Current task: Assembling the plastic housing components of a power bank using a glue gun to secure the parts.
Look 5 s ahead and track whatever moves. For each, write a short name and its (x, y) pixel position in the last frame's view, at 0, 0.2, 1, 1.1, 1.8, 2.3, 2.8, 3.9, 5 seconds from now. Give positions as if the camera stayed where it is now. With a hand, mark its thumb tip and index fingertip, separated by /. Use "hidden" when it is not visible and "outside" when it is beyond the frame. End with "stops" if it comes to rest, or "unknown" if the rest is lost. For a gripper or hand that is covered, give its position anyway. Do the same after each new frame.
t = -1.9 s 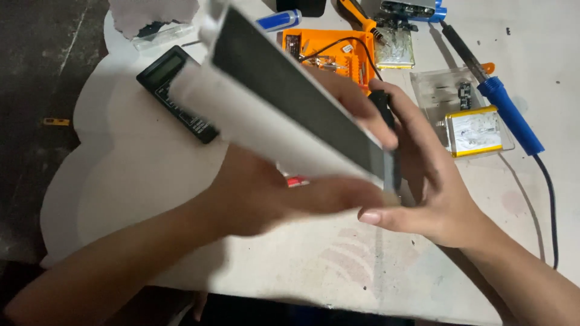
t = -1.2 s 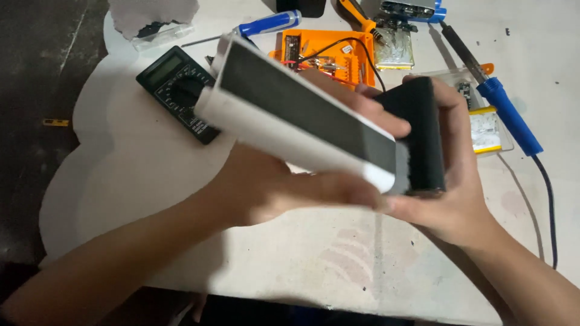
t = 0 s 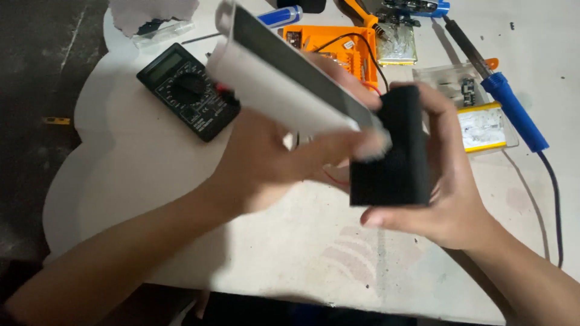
white cleaning brush with gray bristles: (290, 83) (299, 111) (290, 112) (277, 84) (314, 82) (317, 88) (316, 80) (307, 76) (319, 79)
long black power bank shell: (392, 152) (399, 150) (375, 198) (383, 165) (408, 122) (393, 144) (390, 144) (376, 136) (371, 157)
left hand: (368, 148)/(364, 101) (379, 176)/(378, 115) (375, 183)/(379, 151) (357, 132)/(347, 78) (366, 127)/(344, 103) (366, 138)/(355, 99) (362, 135)/(355, 95) (353, 117)/(344, 86) (361, 125)/(349, 92)
right hand: (370, 221)/(407, 89) (372, 216)/(400, 91) (360, 228)/(359, 97) (366, 208)/(366, 96) (409, 125)/(353, 96) (399, 151)/(377, 130) (406, 149)/(374, 130) (397, 151)/(373, 120) (405, 144)/(351, 98)

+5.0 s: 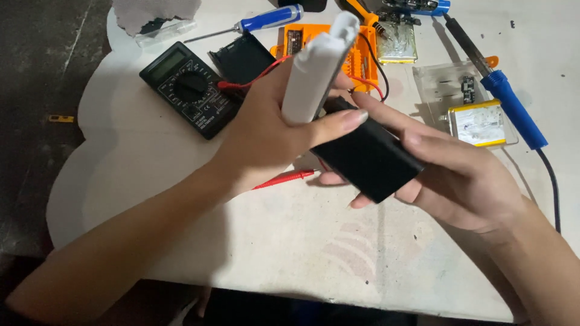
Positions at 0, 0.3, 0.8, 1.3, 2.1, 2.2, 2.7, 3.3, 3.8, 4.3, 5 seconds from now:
white cleaning brush with gray bristles: (315, 74) (268, 69) (296, 78) (318, 105) (297, 67) (294, 68) (299, 67) (304, 92) (303, 77) (293, 83) (285, 37)
long black power bank shell: (367, 152) (375, 161) (380, 151) (406, 98) (389, 129) (387, 131) (395, 125) (412, 108) (390, 128) (375, 149) (361, 157)
left hand: (358, 120)/(346, 88) (275, 29)/(324, 64) (354, 130)/(315, 71) (381, 175)/(372, 105) (370, 124)/(357, 75) (369, 123)/(342, 65) (358, 128)/(358, 67) (363, 152)/(365, 87) (364, 138)/(360, 71) (350, 134)/(345, 69) (343, 97)/(307, 35)
right hand: (401, 139)/(348, 94) (418, 166)/(340, 127) (395, 164)/(380, 81) (404, 150)/(405, 53) (405, 155)/(391, 68) (406, 154)/(391, 68) (413, 148)/(397, 61) (433, 123)/(411, 53) (407, 152)/(392, 67) (378, 176)/(382, 80) (359, 193)/(360, 98)

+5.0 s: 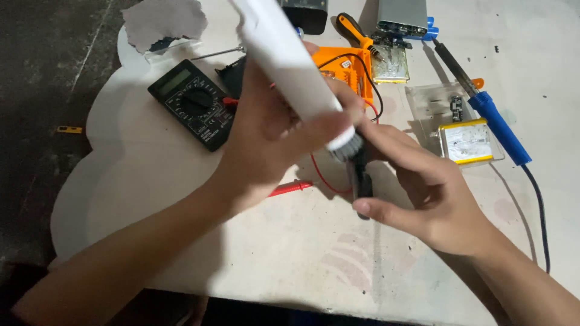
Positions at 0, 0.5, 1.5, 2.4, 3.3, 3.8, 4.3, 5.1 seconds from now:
white cleaning brush with gray bristles: (295, 68) (315, 74) (306, 69) (323, 83) (319, 120) (319, 102) (306, 95) (327, 138)
long black power bank shell: (361, 174) (358, 168) (349, 168) (363, 170) (400, 152) (376, 153) (367, 156) (402, 174)
left hand: (346, 121)/(314, 66) (360, 141)/(345, 55) (345, 113)/(327, 50) (367, 158)/(353, 62) (380, 182)/(379, 118) (373, 152)/(350, 95) (367, 144)/(349, 83) (383, 200)/(386, 129)
right hand: (358, 208)/(360, 120) (354, 202)/(362, 115) (353, 212)/(353, 132) (357, 199)/(362, 122) (407, 146)/(379, 119) (405, 140)/(373, 132) (394, 157)/(370, 135) (398, 134)/(373, 139)

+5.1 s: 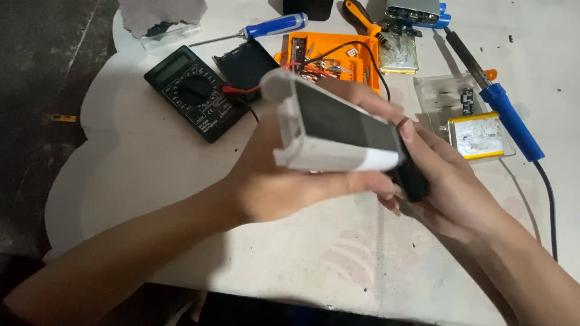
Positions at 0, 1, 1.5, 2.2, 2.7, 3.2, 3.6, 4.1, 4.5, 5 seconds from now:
white cleaning brush with gray bristles: (331, 129) (334, 132) (322, 137) (325, 91) (333, 128) (294, 72) (296, 74) (301, 74) (295, 61) (321, 79)
long black power bank shell: (408, 168) (372, 165) (378, 155) (414, 120) (389, 151) (375, 175) (375, 175) (372, 171) (370, 163) (371, 172)
left hand: (390, 196)/(395, 119) (378, 163)/(366, 105) (384, 168)/(374, 100) (380, 152)/(362, 104) (385, 156)/(372, 104) (366, 130)/(374, 91) (363, 133)/(371, 103) (345, 109)/(340, 66) (358, 103)/(343, 77) (362, 132)/(347, 85)
right hand: (405, 125)/(378, 130) (392, 160)/(363, 119) (402, 152)/(372, 108) (416, 152)/(396, 84) (394, 172)/(362, 130) (381, 185)/(351, 133) (374, 189)/(365, 107) (372, 190)/(365, 106) (367, 193)/(361, 105) (350, 197)/(349, 138)

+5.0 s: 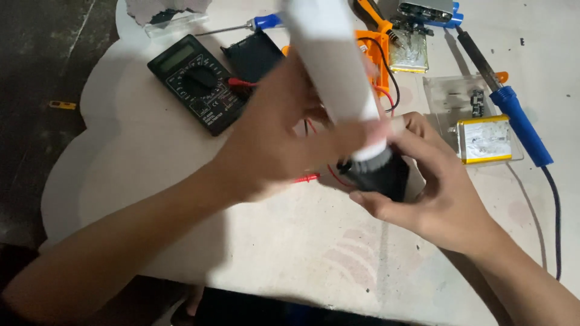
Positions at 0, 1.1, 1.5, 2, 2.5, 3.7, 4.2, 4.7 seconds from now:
white cleaning brush with gray bristles: (337, 77) outside outside outside outside (325, 67) (313, 48) (320, 65)
long black power bank shell: (381, 174) (451, 115) (451, 123) (471, 138) stops
short black plastic cover: (253, 56) (253, 56) (253, 56) (253, 56) (263, 28) (378, 104) (388, 103) (384, 106)
left hand: (379, 134)/(364, 84) outside outside outside outside (370, 111)/(362, 53) (366, 96)/(354, 79) (368, 116)/(359, 84)
right hand: (356, 199)/(358, 138) (449, 160)/(422, 75) (463, 143)/(434, 91) (275, 89)/(282, 65) (285, 22)/(286, 30) (359, 149)/(365, 56) (375, 141)/(374, 72) (365, 140)/(374, 75)

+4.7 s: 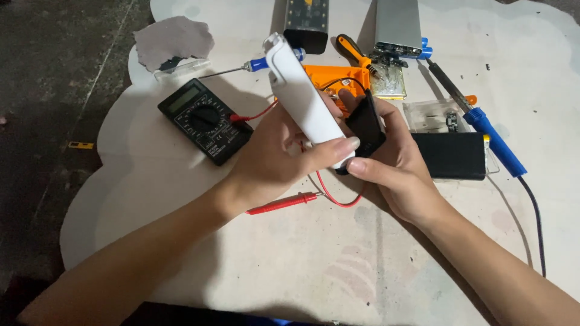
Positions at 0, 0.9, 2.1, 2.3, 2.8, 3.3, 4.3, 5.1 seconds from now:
white cleaning brush with gray bristles: (308, 104) (305, 95) (312, 92) (302, 86) (317, 93) (315, 85) (323, 96) (292, 91)
left hand: (351, 144)/(343, 117) (347, 133)/(343, 116) (344, 125)/(339, 110) (348, 131)/(338, 115) (347, 133)/(339, 122) (349, 130)/(340, 109) (351, 142)/(343, 113) (342, 125)/(335, 102)
right hand: (352, 163)/(355, 107) (357, 156)/(355, 104) (367, 158)/(366, 105) (364, 163)/(361, 108) (360, 167)/(357, 107) (356, 170)/(359, 106) (353, 172)/(355, 107) (371, 161)/(363, 101)

